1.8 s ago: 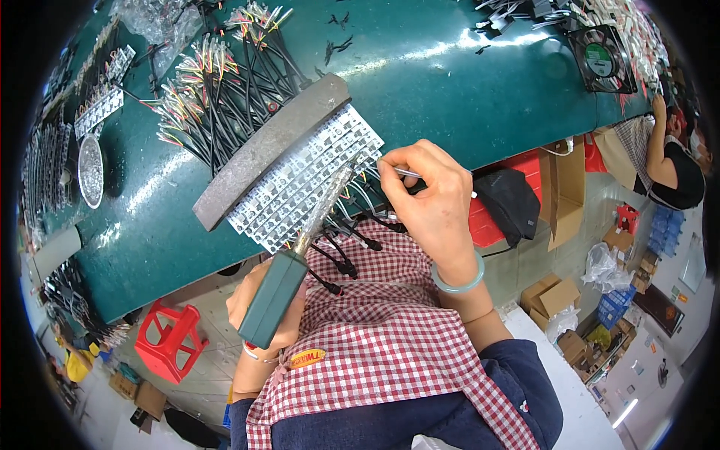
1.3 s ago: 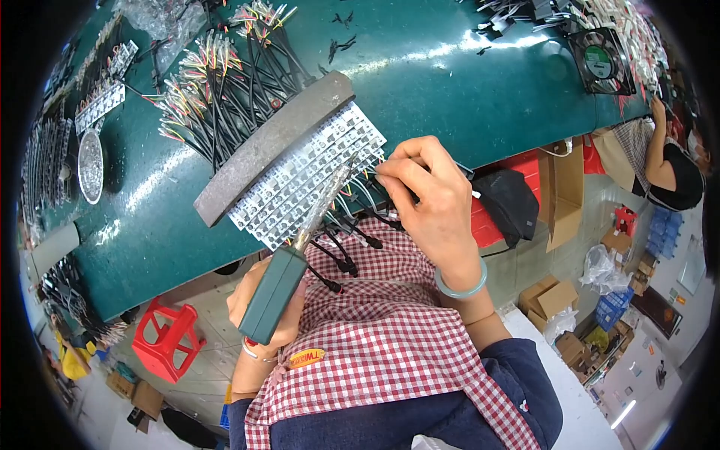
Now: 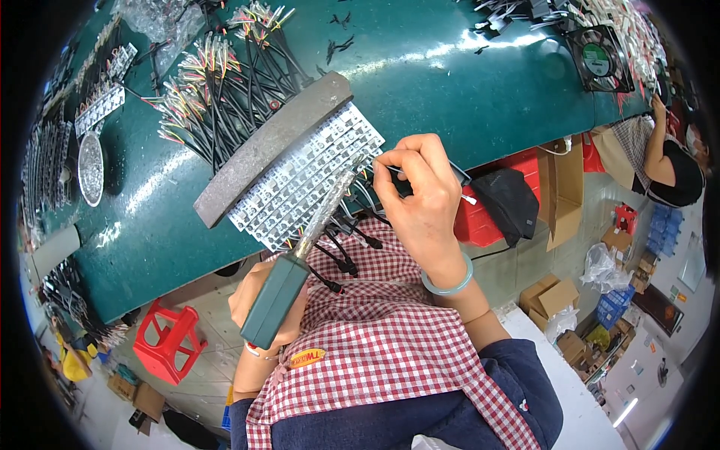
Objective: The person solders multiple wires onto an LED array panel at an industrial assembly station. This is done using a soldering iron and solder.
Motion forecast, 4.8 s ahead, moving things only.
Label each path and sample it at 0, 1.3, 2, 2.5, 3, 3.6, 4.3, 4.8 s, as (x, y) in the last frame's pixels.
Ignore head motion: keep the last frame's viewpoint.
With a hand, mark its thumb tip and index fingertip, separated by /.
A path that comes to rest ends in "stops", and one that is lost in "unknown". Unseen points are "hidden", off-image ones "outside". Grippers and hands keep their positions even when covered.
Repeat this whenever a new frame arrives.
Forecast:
green-handled soldering iron: (289, 271) (270, 250) (269, 256) (280, 260) (292, 264) (300, 266) (289, 274) (294, 269)
dark module with gray cable: (459, 174) (422, 199) (422, 199) hidden hidden hidden hidden hidden
dark module with gray cable: hidden (483, 63) (480, 111) (451, 180) hidden hidden hidden hidden
left hand: (297, 283)/(290, 269) (282, 273)/(270, 256) (282, 277)/(271, 263) unknown
right hand: (380, 169)/(389, 165) (509, 84)/(490, 69) (478, 73)/(477, 68) (380, 181)/(374, 172) (382, 179)/(374, 173) (381, 180)/(375, 174) (376, 180)/(373, 173) (374, 181)/(374, 174)

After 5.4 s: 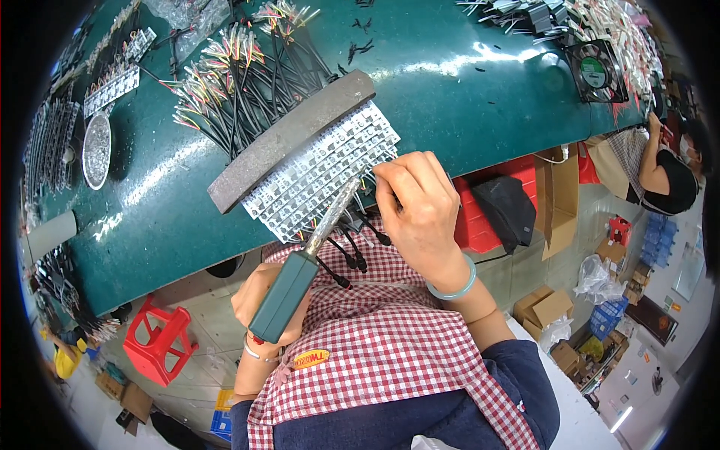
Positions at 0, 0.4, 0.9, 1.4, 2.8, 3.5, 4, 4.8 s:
green-handled soldering iron: (298, 269) (298, 263) (273, 255) (272, 256) (291, 267) (298, 268) (286, 280) (286, 275)
left hand: (304, 282)/(294, 270) (306, 279)/(294, 266) (284, 273)/(271, 257) (283, 275)/(270, 260) (295, 286)/(286, 270) (299, 285)/(289, 271) (295, 291)/(284, 279) (290, 290)/(279, 277)
right hand: (385, 179)/(385, 173) (390, 174)/(388, 169) (511, 59)/(507, 54) (500, 33)/(500, 27) (372, 180)/(375, 180) (368, 181)/(371, 180) (368, 180)/(371, 179) (369, 191)/(369, 183)

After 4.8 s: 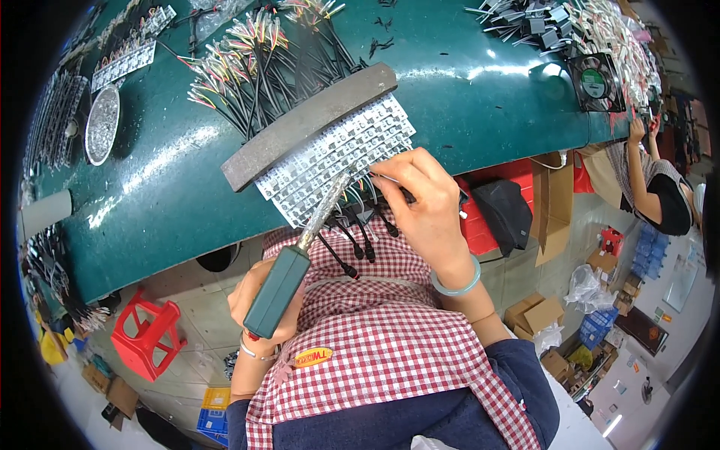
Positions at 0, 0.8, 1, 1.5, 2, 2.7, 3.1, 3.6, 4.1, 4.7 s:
green-handled soldering iron: (291, 264) (297, 261) (300, 260) (302, 258) (302, 262) (304, 256) (279, 271) (298, 249) (301, 248) (286, 254)

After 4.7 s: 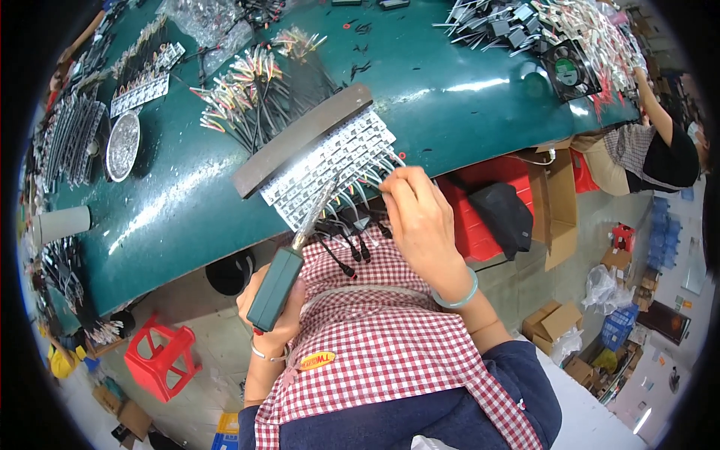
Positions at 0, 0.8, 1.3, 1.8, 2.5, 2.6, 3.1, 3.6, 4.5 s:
green-handled soldering iron: (288, 263) (271, 256) (273, 255) (269, 250) (276, 185) (269, 192) (291, 227) (270, 259) (288, 277)
dark module with gray cable: hidden hidden (449, 48) (440, 74) (328, 231) (321, 237) hidden hidden hidden
left hand: (298, 284)/(285, 268) (285, 276)/(274, 267) (287, 273)/(274, 264) (281, 273)/(267, 254) (330, 236)/(294, 194) (329, 247)/(293, 206) (332, 268)/(308, 239) (300, 289)/(279, 259) (296, 294)/(282, 281)
right hand: (389, 196)/(390, 191) (464, 36)/(462, 28) (459, 22)/(458, 19) (420, 69)/(422, 63) (341, 211)/(346, 197) (333, 218)/(339, 208) (383, 237)/(397, 227) (370, 184)/(369, 177) (356, 195)/(358, 190)

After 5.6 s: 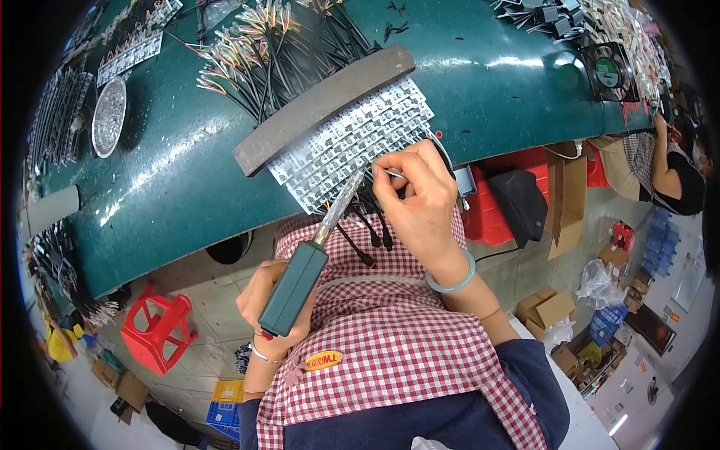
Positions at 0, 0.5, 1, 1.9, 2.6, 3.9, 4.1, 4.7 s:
green-handled soldering iron: (308, 259) (303, 265) (312, 259) (287, 265) (286, 266) (302, 259) (286, 277) (272, 262)
left hand: (311, 279)/(296, 268) (309, 281)/(295, 268) (309, 278)/(297, 268) (299, 283)/(285, 270) (297, 282)/(283, 269) (307, 280)/(294, 270) (299, 289)/(287, 276) (290, 275)/(273, 259)
right hand: (381, 170)/(385, 166) (382, 169)/(384, 166) (381, 168)/(383, 165) (404, 174)/(398, 160) (382, 173)/(383, 166) (381, 174)/(385, 174) (380, 176)/(384, 175) (436, 175)/(441, 171)

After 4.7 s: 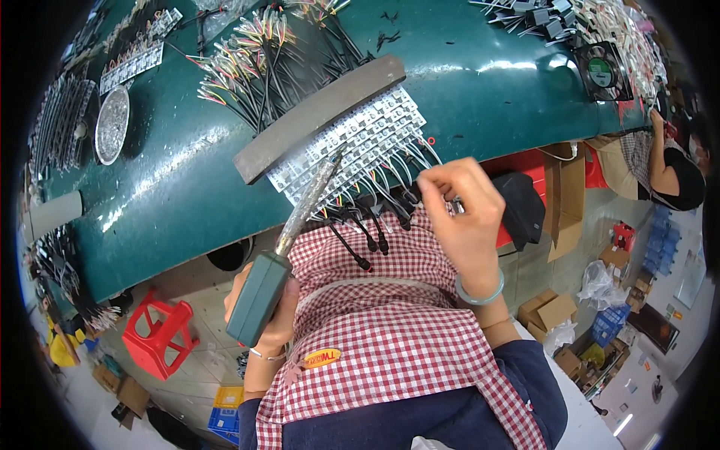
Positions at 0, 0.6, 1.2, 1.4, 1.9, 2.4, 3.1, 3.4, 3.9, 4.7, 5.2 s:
green-handled soldering iron: (271, 269) (256, 249) (263, 258) (265, 266) (285, 276) (290, 280) (301, 283) (304, 279) (285, 291) (287, 285) (293, 279)
dark module with gray cable: hidden hidden (433, 147) (407, 194) (391, 203) (389, 203) (387, 203) (387, 203) (386, 202) stops
left hand: (289, 281)/(272, 266) (280, 265)/(266, 258) (286, 268)/(269, 257) (285, 279)/(271, 268) (298, 291)/(282, 276) (297, 295)/(287, 285) (299, 293)/(286, 284) (300, 294)/(288, 284) (295, 303)/(279, 290) (292, 299)/(279, 287) (297, 295)/(285, 285)
right hand: (427, 182)/(431, 178) (480, 15)/(477, 7) (393, 139)/(394, 129) (368, 185)/(376, 182) (367, 187)/(372, 187) (363, 191)/(371, 190) unknown

